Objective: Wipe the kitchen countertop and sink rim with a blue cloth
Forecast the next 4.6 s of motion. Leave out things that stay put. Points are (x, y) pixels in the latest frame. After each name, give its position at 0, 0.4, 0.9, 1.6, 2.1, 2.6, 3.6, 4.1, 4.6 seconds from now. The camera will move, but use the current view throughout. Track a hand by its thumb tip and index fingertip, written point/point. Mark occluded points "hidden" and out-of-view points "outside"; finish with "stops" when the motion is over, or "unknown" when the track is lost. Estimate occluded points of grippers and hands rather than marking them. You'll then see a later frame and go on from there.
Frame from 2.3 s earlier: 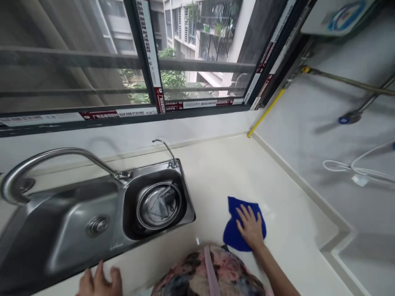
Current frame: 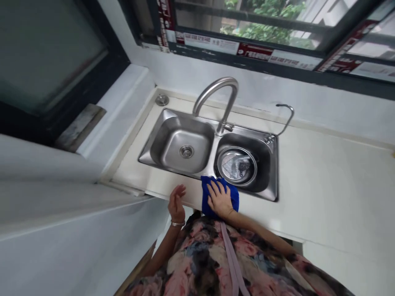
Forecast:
blue cloth: (219, 197) (176, 189) (140, 179) (142, 161) (160, 122) (141, 160) (184, 171) (181, 125) (172, 118)
left hand: (179, 196)/(181, 186) (151, 213)/(160, 208) (156, 208)/(167, 204) (168, 190)/(175, 186) (169, 191)/(175, 185) (168, 189)/(173, 186) (155, 150)/(157, 144) (150, 143)/(147, 135) (149, 140)/(147, 135)
right hand: (211, 197)/(208, 185) (169, 197)/(161, 190) (129, 187)/(120, 184) (132, 162)/(127, 163) (151, 120)/(149, 119) (130, 168)/(126, 167) (182, 172)/(179, 169) (182, 120)/(184, 117) (168, 118)/(168, 112)

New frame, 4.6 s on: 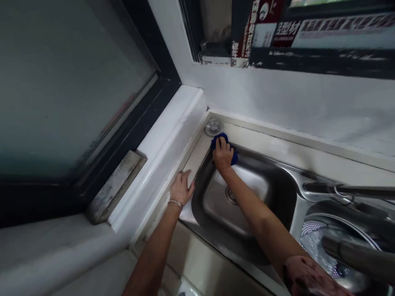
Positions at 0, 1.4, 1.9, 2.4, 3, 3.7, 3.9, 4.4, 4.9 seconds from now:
blue cloth: (223, 148) (199, 215) (258, 259) (230, 240) (285, 273) (199, 217) (211, 232) (244, 257) (217, 233)
right hand: (217, 148)/(218, 138) (189, 226)/(183, 217) (264, 289)/(247, 268) (228, 251)/(222, 242) outside/(276, 295) (187, 234)/(185, 224) (203, 259)/(202, 250) (239, 276)/(233, 267) (210, 248)/(211, 226)

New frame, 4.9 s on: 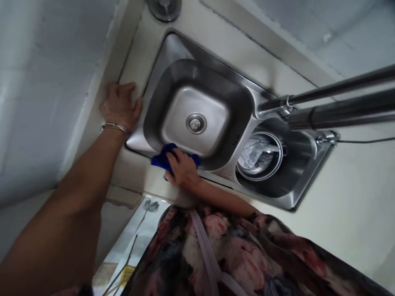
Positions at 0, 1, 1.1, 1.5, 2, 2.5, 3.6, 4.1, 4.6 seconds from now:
blue cloth: (173, 159) (247, 122) (249, 123) (229, 161) (237, 85) (250, 92) (264, 82) (237, 113) (219, 134)
right hand: (166, 171)/(166, 154) (241, 128)/(246, 119) (239, 133)/(244, 123) (221, 171)/(222, 160) (233, 98)/(237, 82) (244, 99)/(245, 93) (246, 95)/(246, 88) unknown

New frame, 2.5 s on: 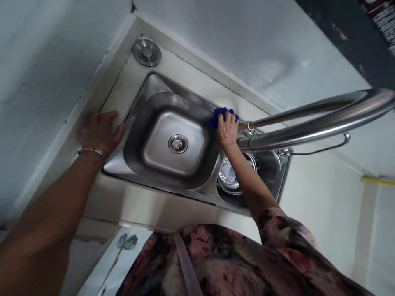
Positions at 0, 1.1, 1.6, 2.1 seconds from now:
blue cloth: (222, 118) (230, 111) (214, 134) (201, 153)

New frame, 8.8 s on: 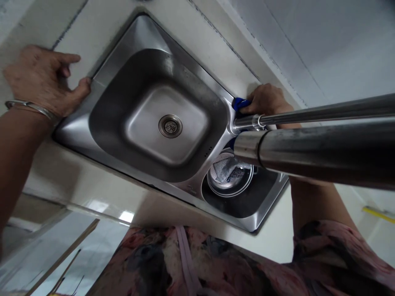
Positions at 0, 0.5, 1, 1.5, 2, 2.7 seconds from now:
blue cloth: hidden hidden (252, 143) (271, 194) (202, 166) (208, 145)
left hand: (89, 81)/(78, 60) (87, 81)/(77, 58) (99, 96)/(98, 90) (91, 81)/(84, 61) (92, 80)/(85, 61) (92, 78)/(83, 61)

